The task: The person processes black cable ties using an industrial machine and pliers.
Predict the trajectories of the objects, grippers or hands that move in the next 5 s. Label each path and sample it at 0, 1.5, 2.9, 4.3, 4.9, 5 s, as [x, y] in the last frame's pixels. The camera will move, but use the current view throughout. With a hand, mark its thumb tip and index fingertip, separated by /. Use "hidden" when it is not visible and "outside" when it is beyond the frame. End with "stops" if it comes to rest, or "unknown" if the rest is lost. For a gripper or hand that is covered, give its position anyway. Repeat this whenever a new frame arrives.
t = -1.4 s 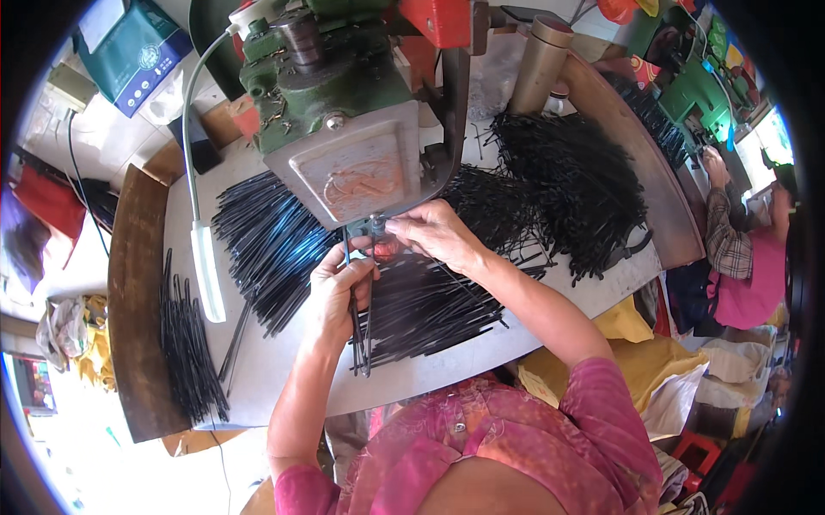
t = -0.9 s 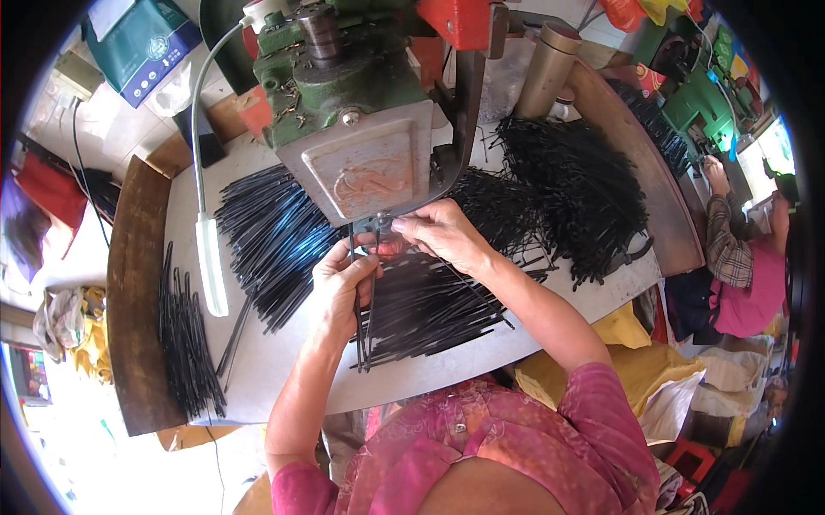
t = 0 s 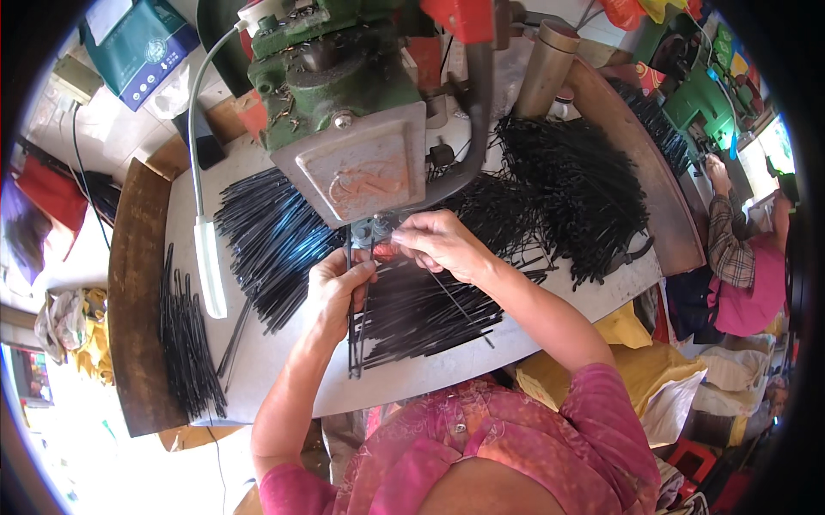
folding black rib assembly: [355, 318] [325, 330] [362, 317] stops
thin black hooked rod: [445, 291] [407, 373] [465, 320] stops
short black rib: hidden [427, 327] [447, 297] stops
left hand: [371, 262]/[370, 256] [327, 271]/[326, 272] [377, 259]/[373, 240] stops
right hand: [398, 233]/[400, 245] [430, 371]/[430, 365] [416, 242]/[421, 235] [394, 230]/[405, 244] [393, 230]/[398, 245] [392, 230]/[396, 244]

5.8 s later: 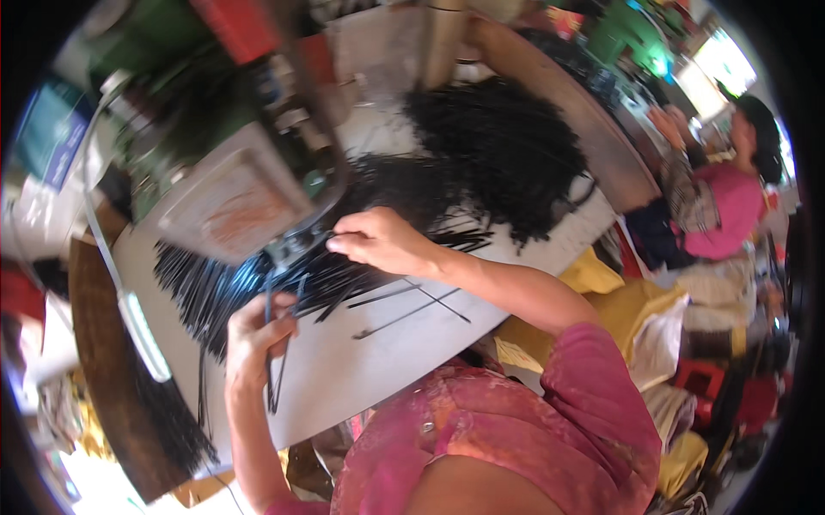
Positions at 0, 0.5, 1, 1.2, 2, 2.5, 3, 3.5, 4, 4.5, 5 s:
folding black rib assembly: [273, 354] [277, 362] [296, 351] [304, 342] [304, 341] [305, 338] [311, 333] [321, 327] [316, 331] [212, 403] [212, 403]
thin black hooked rod: [412, 285] [421, 324] stops
thin black hooked rod: hidden hidden hidden hidden [390, 277] [387, 282] [369, 302] [352, 310] [337, 327] hidden hidden
left hand: [289, 324]/[288, 302] [279, 305]/[281, 294] [294, 290]/[290, 272] [298, 285]/[292, 264] [297, 282]/[290, 261] [297, 280]/[292, 266] [300, 273]/[300, 277] [301, 264]/[297, 267] [295, 264]/[282, 269] [201, 372]/[186, 362] [325, 314]/[325, 311]
right hand: [329, 260]/[344, 262] [424, 248]/[427, 241] [405, 221]/[395, 214] [334, 256]/[332, 244] [305, 240]/[319, 252] [306, 243]/[317, 255] [307, 249]/[312, 262] [302, 251]/[307, 265] [333, 234]/[333, 241] [417, 182]/[415, 189] [396, 215]/[391, 209]

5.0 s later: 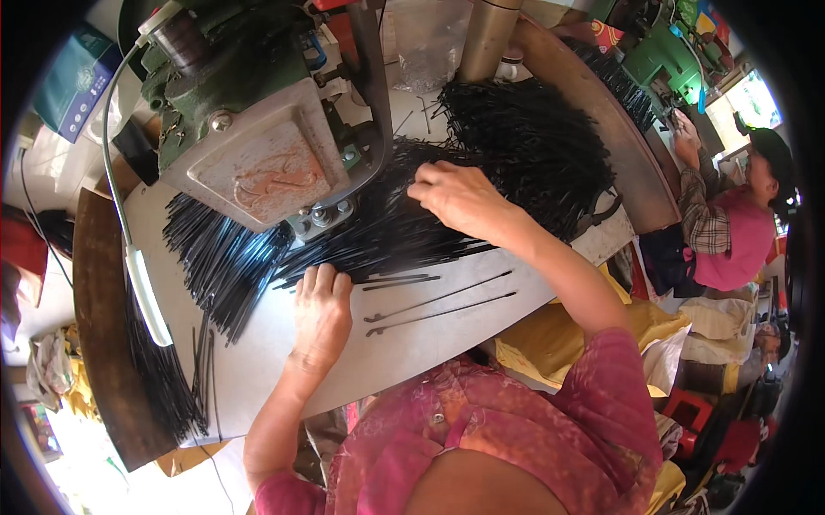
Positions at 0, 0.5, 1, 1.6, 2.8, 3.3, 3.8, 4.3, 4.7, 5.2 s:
folding black rib assembly: hidden hidden [318, 263] [334, 248] [331, 222] [326, 213] [329, 220] [300, 234] [310, 229] [310, 225]
left hand: [343, 291]/[343, 288] [361, 298]/[357, 292] [319, 269]/[318, 268] [351, 252]/[350, 265] [341, 248]/[335, 230] [322, 237]/[323, 224] [323, 247]/[324, 235] [296, 256]/[294, 243] [304, 248]/[305, 237] [305, 244]/[306, 231]
right hand: [428, 200]/[423, 195] [433, 196]/[429, 190] [405, 215]/[401, 211] [383, 252]/[382, 252] [428, 155]/[422, 157] [389, 173]/[384, 169] [386, 177]/[379, 173] [359, 192]/[358, 191] stops

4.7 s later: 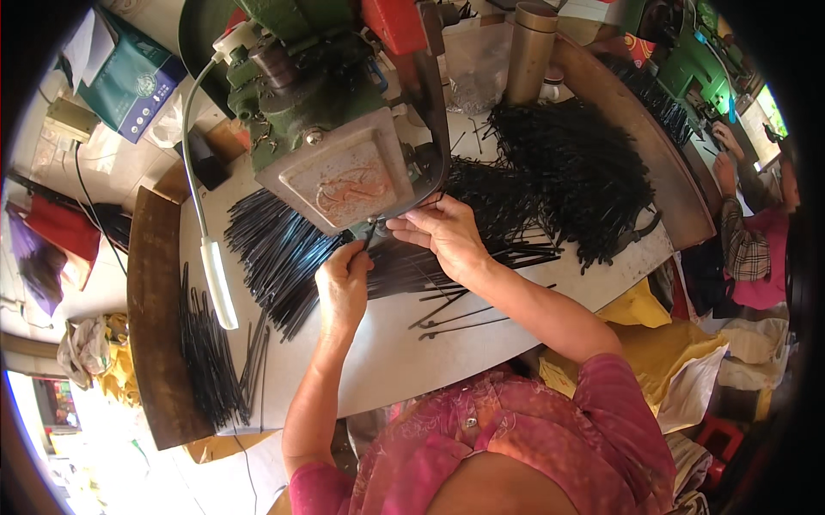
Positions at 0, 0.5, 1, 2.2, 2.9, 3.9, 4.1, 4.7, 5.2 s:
folding black rib assembly: [369, 238] [369, 234] [370, 235] [429, 244] [437, 235] [425, 260] [423, 258] [422, 258] [359, 299]
left hand: [362, 255]/[364, 246] [364, 251]/[365, 239] [365, 251]/[366, 239] [421, 250]/[419, 256] [328, 269]/[327, 261] [351, 263]/[350, 246] [353, 263]/[351, 246] [349, 264]/[350, 245] [364, 288]/[369, 301]
right hand: [412, 205]/[408, 203] [412, 203]/[409, 204] [409, 205]/[406, 206] [435, 219]/[432, 217] [427, 230]/[437, 243] [397, 225]/[413, 242] [396, 224]/[409, 242] [396, 226]/[406, 242] [382, 239]/[391, 251]

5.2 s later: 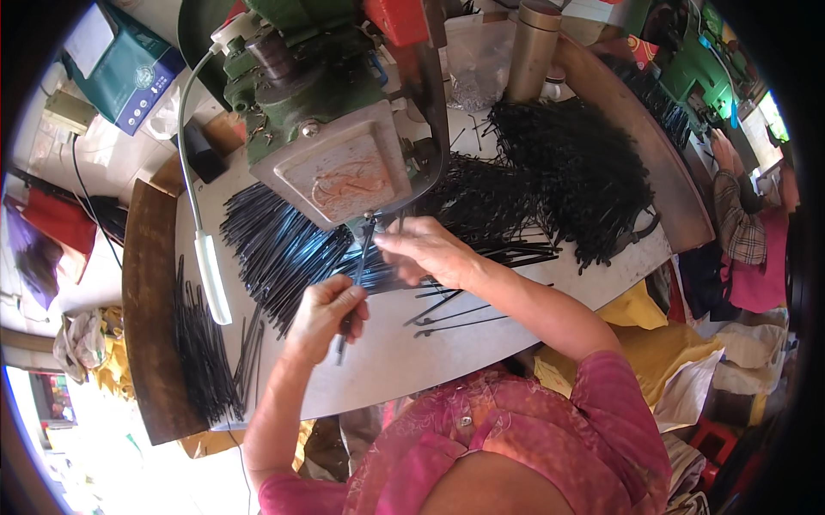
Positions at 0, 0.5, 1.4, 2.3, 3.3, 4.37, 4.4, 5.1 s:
folding black rib assembly: [355, 296] [378, 259] [368, 221] [370, 222] [371, 223] [372, 221] [372, 220] [347, 307]
left hand: [359, 286]/[364, 298] [396, 277]/[387, 256] [343, 219]/[360, 227] [343, 219]/[359, 227] [347, 219]/[362, 229] [350, 224]/[358, 228] [347, 226]/[355, 228] [347, 248]/[347, 249]
right hand: [379, 236]/[387, 249] [423, 190]/[414, 194] [420, 190]/[408, 193] [419, 189]/[407, 197] [419, 188]/[408, 195] [421, 192]/[411, 198] [418, 192]/[408, 199] [582, 187]/[582, 179]

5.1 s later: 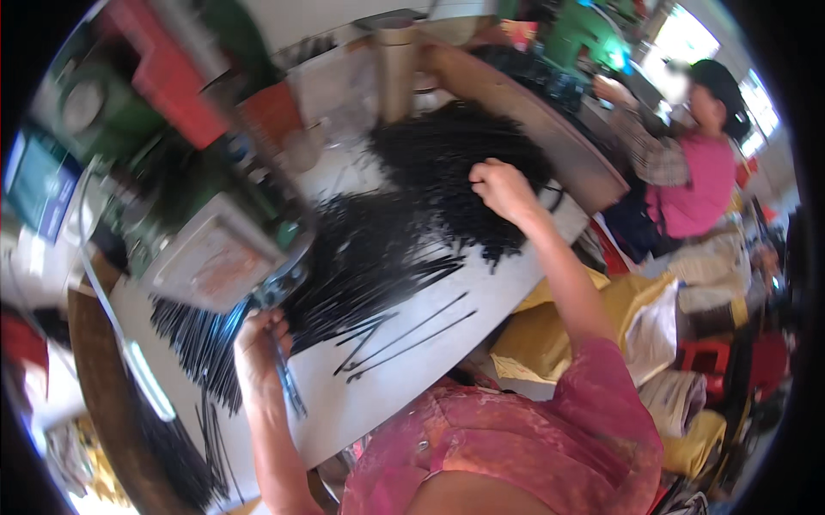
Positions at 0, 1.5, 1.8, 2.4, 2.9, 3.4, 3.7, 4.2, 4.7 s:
folding black rib assembly: [282, 367] [301, 370] [303, 370] [298, 370] [307, 362] [314, 358] [316, 357] [313, 361] [307, 364]
thin black hooked rod: hidden [378, 307] [379, 308] [365, 332] [354, 339] [350, 342] [348, 345] [338, 357] [330, 362]
left hand: [266, 312]/[267, 312] [291, 313]/[283, 291] [292, 311]/[283, 288] [290, 312]/[293, 321] [294, 304]/[297, 310] [294, 300]/[296, 307] stops
right hand: [482, 186]/[481, 179] [295, 279]/[304, 290] [296, 281]/[303, 290] [300, 288]/[310, 300] [295, 286]/[301, 299] [293, 286]/[300, 300] [292, 284]/[301, 299] [290, 284]/[295, 298] [325, 259]/[327, 265]

